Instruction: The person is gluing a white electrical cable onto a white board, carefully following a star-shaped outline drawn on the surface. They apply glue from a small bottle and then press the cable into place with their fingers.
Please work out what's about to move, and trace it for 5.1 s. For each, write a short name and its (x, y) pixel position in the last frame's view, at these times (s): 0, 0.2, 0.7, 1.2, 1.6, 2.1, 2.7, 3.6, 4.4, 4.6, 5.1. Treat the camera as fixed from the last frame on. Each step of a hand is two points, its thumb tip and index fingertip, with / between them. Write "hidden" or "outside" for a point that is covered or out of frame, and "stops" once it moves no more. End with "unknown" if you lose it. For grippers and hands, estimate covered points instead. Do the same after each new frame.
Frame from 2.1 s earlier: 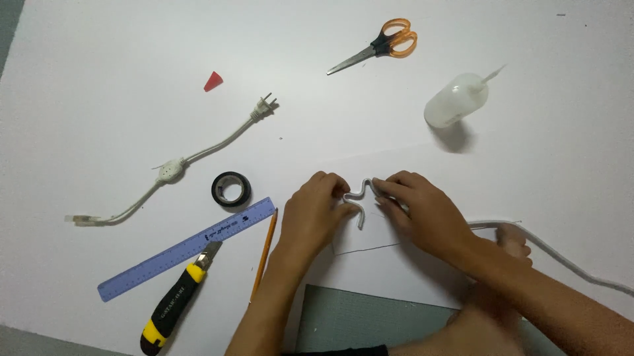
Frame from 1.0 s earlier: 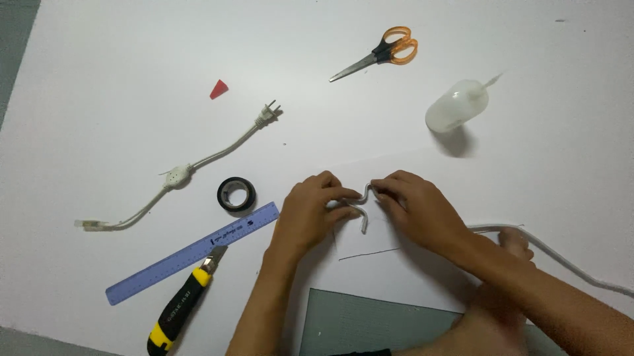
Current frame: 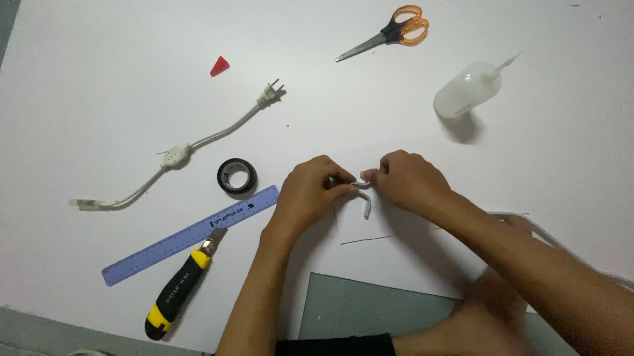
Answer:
long white cable: (495, 215) (495, 213) (472, 212) (475, 209) (477, 208) (485, 205) (484, 204) (399, 184) (391, 179) (390, 172) (436, 180)
translucent glue bottle: (466, 91) (466, 91) (466, 91) (466, 91) (466, 91) (466, 91) (466, 91) (466, 91) (466, 91) (466, 91) (458, 71)
clear plastic sheet: (396, 220) (396, 220) (396, 220) (396, 220) (396, 220) (396, 220) (396, 220) (396, 220) (396, 220) (392, 180) (403, 136)
left hand: (352, 192)/(350, 182) (351, 190)/(350, 180) (351, 187)/(352, 177) (355, 185)/(353, 176) (370, 173)/(372, 165) (375, 170)/(373, 167) (369, 172)/(369, 174) (373, 197)/(354, 165) (373, 198)/(362, 177) (355, 176)/(349, 158) (341, 140)/(333, 129)
right hand: (373, 173)/(387, 191) (372, 170)/(387, 189) (374, 193)/(372, 171) (366, 194)/(369, 173) (384, 207)/(382, 174) (392, 208)/(381, 174) (390, 210)/(383, 178) (423, 189)/(417, 171) (410, 199)/(401, 181) (409, 196)/(410, 168) (416, 97)/(473, 59)

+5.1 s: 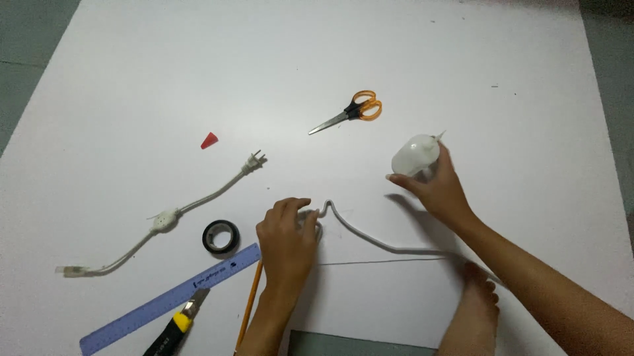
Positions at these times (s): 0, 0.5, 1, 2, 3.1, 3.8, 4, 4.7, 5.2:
long white cable: (406, 251) (394, 247) (388, 247) (383, 244) stops
translucent glue bottle: (415, 157) (414, 177) (408, 211) (399, 212) (396, 211) stops
right hand: (384, 175)/(429, 142) (409, 203)/(411, 157) (412, 237)/(397, 195) (405, 232)/(390, 193) stops

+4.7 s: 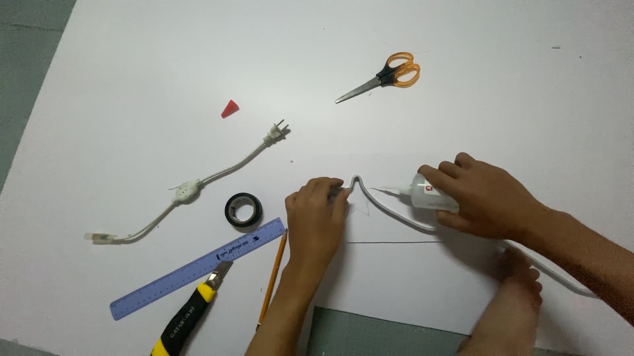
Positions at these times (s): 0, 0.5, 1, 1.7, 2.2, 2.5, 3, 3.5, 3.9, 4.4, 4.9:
translucent glue bottle: (433, 193) (431, 193) (432, 193) (432, 192) (432, 192) (432, 192) (434, 192) (438, 191) (437, 191) (447, 190) (449, 193)
right hand: (441, 216)/(423, 173) (441, 214)/(422, 173) (440, 213)/(423, 173) (442, 212)/(422, 173) (443, 212)/(423, 173) (443, 211)/(422, 172) (443, 213)/(423, 172) (448, 211)/(429, 172) (448, 212)/(428, 172) (458, 212)/(440, 168) (458, 215)/(439, 172)

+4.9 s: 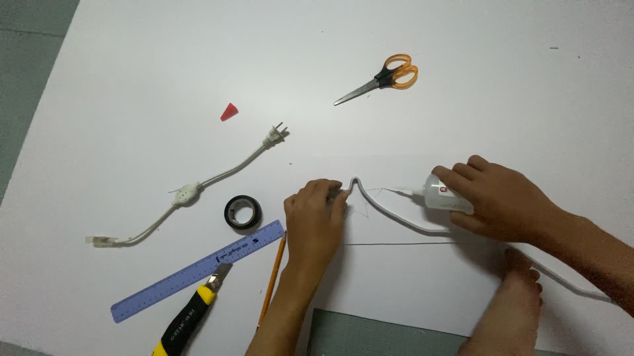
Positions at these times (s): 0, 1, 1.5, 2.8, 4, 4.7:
long white cable: (425, 231) (426, 232) (430, 234) (428, 232) (479, 233) (465, 198)
translucent glue bottle: (448, 194) (449, 184) (445, 119) (435, 93) (433, 104) (433, 104)
left hand: (343, 196)/(341, 188) (344, 196)/(341, 188) (345, 194)/(341, 188) (343, 202)/(341, 190) (355, 213)/(357, 189) (368, 209)/(357, 191)
right hand: (457, 216)/(437, 173) (453, 205)/(442, 161) (422, 138)/(452, 101) (421, 112)/(446, 67) (392, 226)/(387, 220) (385, 211)/(381, 192)

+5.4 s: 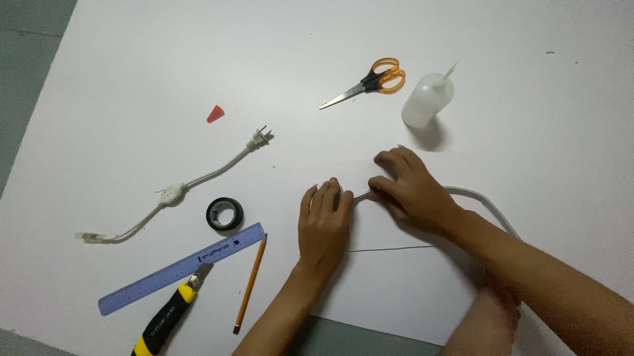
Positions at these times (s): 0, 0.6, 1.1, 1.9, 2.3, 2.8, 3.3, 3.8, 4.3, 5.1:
left hand: (355, 198)/(350, 195) (351, 194)/(348, 195) (351, 193)/(348, 195) (348, 195)/(347, 197) (345, 191)/(349, 198) (341, 185)/(348, 199) (344, 190)/(350, 198) (342, 189)/(347, 198) (351, 194)/(349, 195) (333, 216)/(330, 192)
right hand: (371, 196)/(377, 188) (373, 194)/(372, 189) (375, 195)/(368, 187) (366, 197)/(362, 190) (366, 196)/(366, 195) (370, 199)/(369, 199) (372, 203)/(372, 201) (368, 200)/(369, 199) (366, 202)/(363, 192) (362, 202)/(366, 199)

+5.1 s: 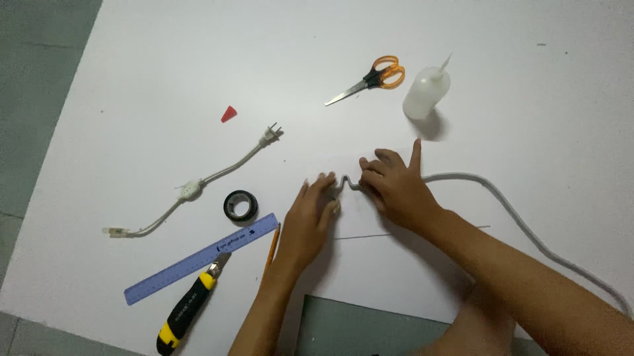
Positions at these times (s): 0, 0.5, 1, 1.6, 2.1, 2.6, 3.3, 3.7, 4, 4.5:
left hand: (335, 202)/(333, 179) (348, 204)/(335, 171) (336, 202)/(320, 168) (353, 210)/(343, 176) (364, 207)/(356, 178) (364, 209)/(358, 180) (361, 205)/(359, 176) (359, 208)/(350, 174) (330, 192)/(318, 166) (346, 204)/(322, 171)
right hand: (363, 188)/(367, 186) (365, 194)/(364, 190) (374, 197)/(365, 189) (382, 200)/(362, 186) (380, 204)/(357, 179) (369, 220)/(363, 183) (370, 215)/(360, 178) (381, 203)/(382, 170) (385, 206)/(380, 175) (359, 207)/(355, 181)

